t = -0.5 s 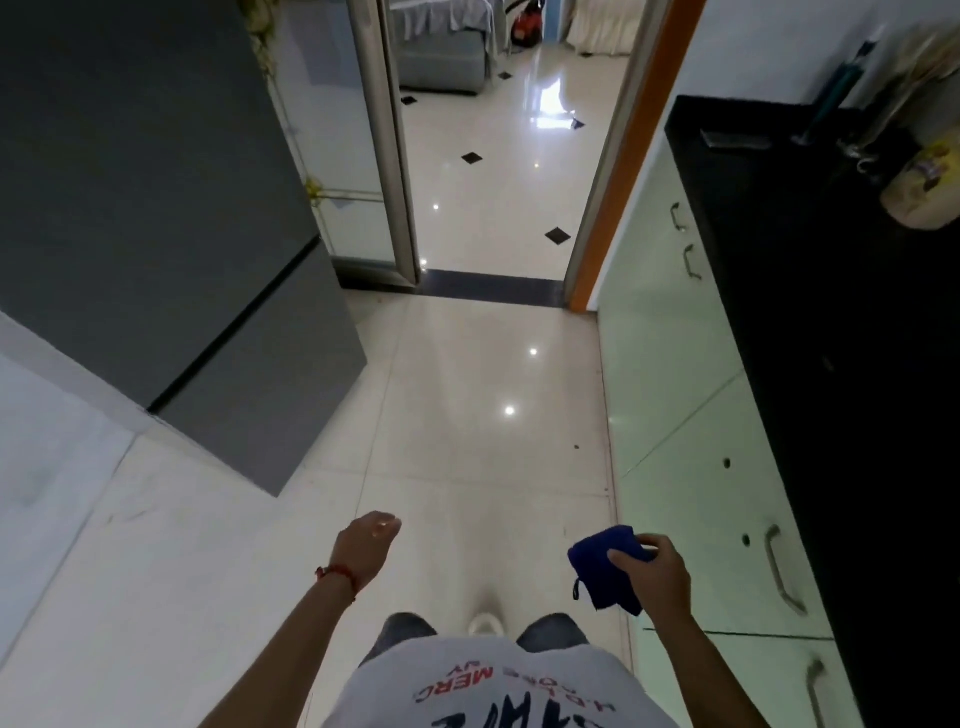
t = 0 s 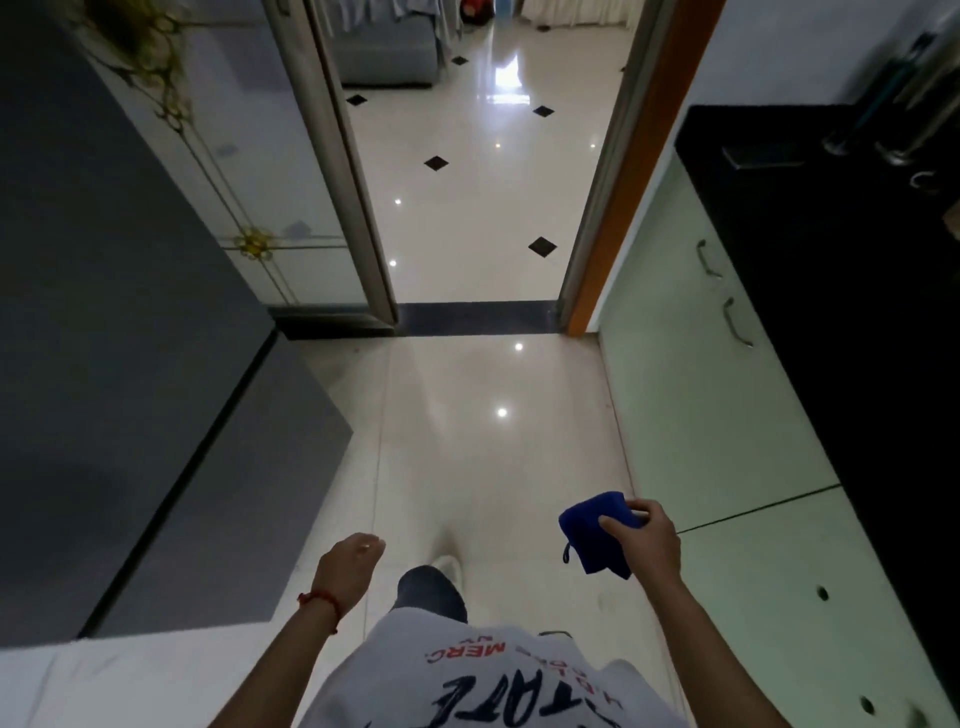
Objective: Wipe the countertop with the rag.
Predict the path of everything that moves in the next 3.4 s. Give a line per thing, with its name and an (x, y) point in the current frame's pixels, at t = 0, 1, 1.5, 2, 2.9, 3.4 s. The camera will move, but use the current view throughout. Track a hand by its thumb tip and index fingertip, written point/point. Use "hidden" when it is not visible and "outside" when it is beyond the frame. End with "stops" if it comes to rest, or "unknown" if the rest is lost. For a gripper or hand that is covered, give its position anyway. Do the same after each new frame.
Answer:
blue rag: (595, 533) (678, 337) (726, 321) (853, 289) outside outside
left hand: (377, 543)/(378, 550) (551, 268)/(547, 277) (693, 233)/(693, 241) (819, 244)/(834, 240) (865, 255)/(849, 263) (858, 257)/(859, 260)
right hand: (601, 520)/(621, 505) (683, 338)/(704, 345) (733, 337)/(752, 354) (859, 311)/(882, 327) outside outside

